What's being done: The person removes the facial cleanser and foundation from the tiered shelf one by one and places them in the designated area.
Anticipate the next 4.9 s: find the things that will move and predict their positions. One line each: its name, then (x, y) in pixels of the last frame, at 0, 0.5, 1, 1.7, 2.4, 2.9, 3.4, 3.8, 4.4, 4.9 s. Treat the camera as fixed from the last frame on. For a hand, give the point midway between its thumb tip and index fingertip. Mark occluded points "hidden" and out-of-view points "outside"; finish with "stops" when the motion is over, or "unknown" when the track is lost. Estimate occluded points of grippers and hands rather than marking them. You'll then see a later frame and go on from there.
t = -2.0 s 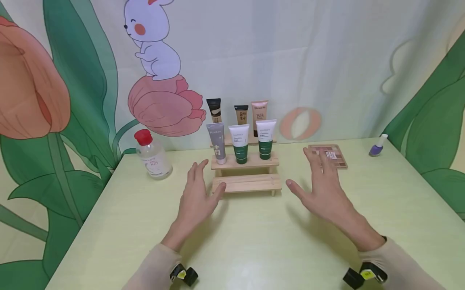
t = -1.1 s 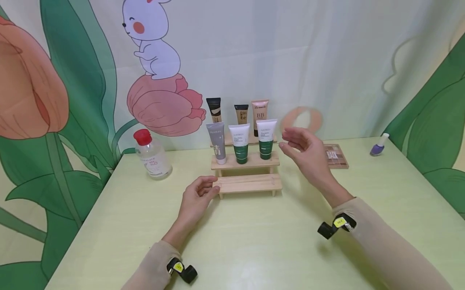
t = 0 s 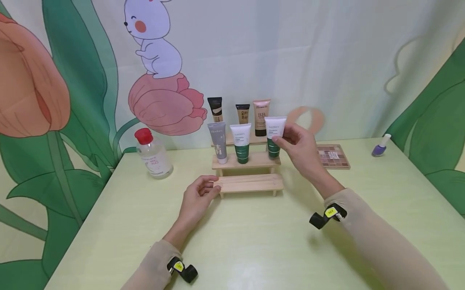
white and green cleanser tube: (275, 137) (308, 130) (362, 133) (412, 163) (406, 191) (403, 197) (404, 199) (406, 199) (419, 209) (419, 209)
right hand: (271, 134) (303, 128) (351, 130) (392, 157) (388, 180) (383, 181) (389, 181) (392, 180) (401, 156) (322, 136)

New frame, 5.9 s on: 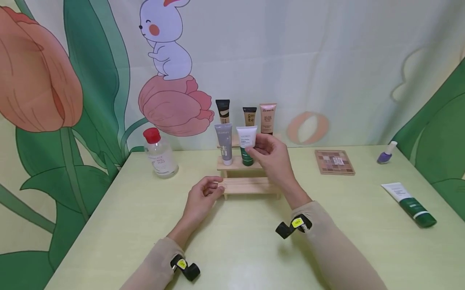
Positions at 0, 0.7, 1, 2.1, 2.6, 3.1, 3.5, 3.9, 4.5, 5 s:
white and green cleanser tube: (247, 145) (252, 144) (265, 139) (365, 158) (372, 190) (371, 199) (368, 203) (371, 205) stops
right hand: (248, 142) (251, 143) (263, 139) (356, 154) (360, 181) (358, 189) (356, 191) (360, 190) (364, 189) (359, 168)

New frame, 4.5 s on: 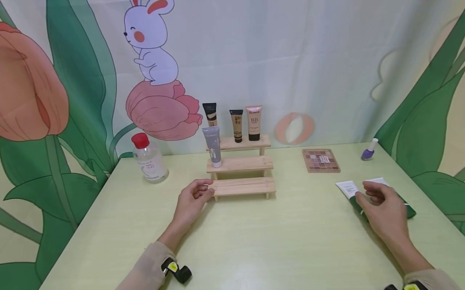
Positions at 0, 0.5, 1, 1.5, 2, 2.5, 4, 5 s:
gray tube with white cap: (214, 147) (214, 147) (214, 147) (214, 147) (214, 147) (214, 147) (269, 126) (313, 163)
right hand: (349, 185) (343, 165) (275, 148) (231, 142) (213, 143) (214, 144) (265, 125) (308, 157)

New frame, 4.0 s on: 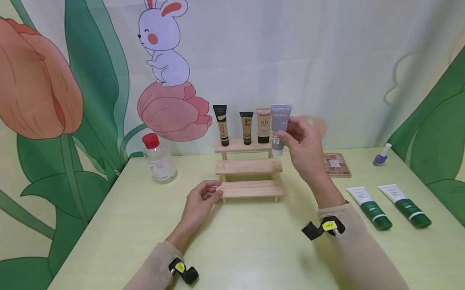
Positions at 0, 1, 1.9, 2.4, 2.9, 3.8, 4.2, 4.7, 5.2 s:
gray tube with white cap: (280, 129) (325, 167) (325, 194) (323, 204) stops
right hand: (276, 128) (319, 161) (317, 182) (313, 189) (319, 189) (321, 182) (310, 146) (276, 128) (262, 126)

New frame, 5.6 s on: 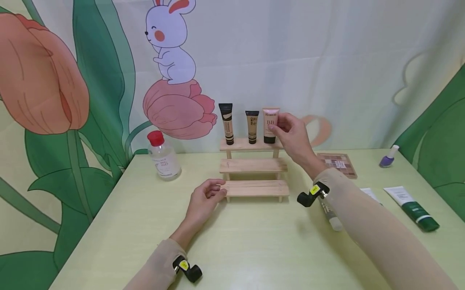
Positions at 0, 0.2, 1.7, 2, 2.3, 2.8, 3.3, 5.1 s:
pink BB cream tube: (270, 126) (272, 125) (329, 137) (351, 145) (379, 155) (432, 189) (459, 228) (456, 265)
right hand: (267, 125) (269, 124) (322, 132) (343, 141) (368, 150) (415, 182) (437, 212) (448, 221)

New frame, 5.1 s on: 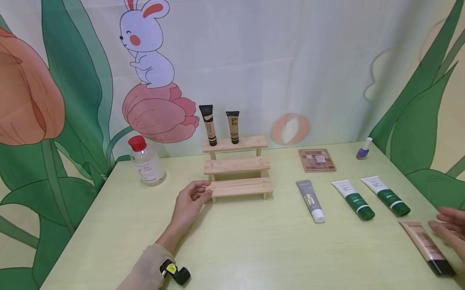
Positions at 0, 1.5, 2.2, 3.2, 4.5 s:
short tan foundation tube with black cap: (233, 127) (233, 127) (234, 127) (264, 138) (374, 187)
right hand: (418, 205) (253, 130) (233, 126) (261, 138) (363, 182)

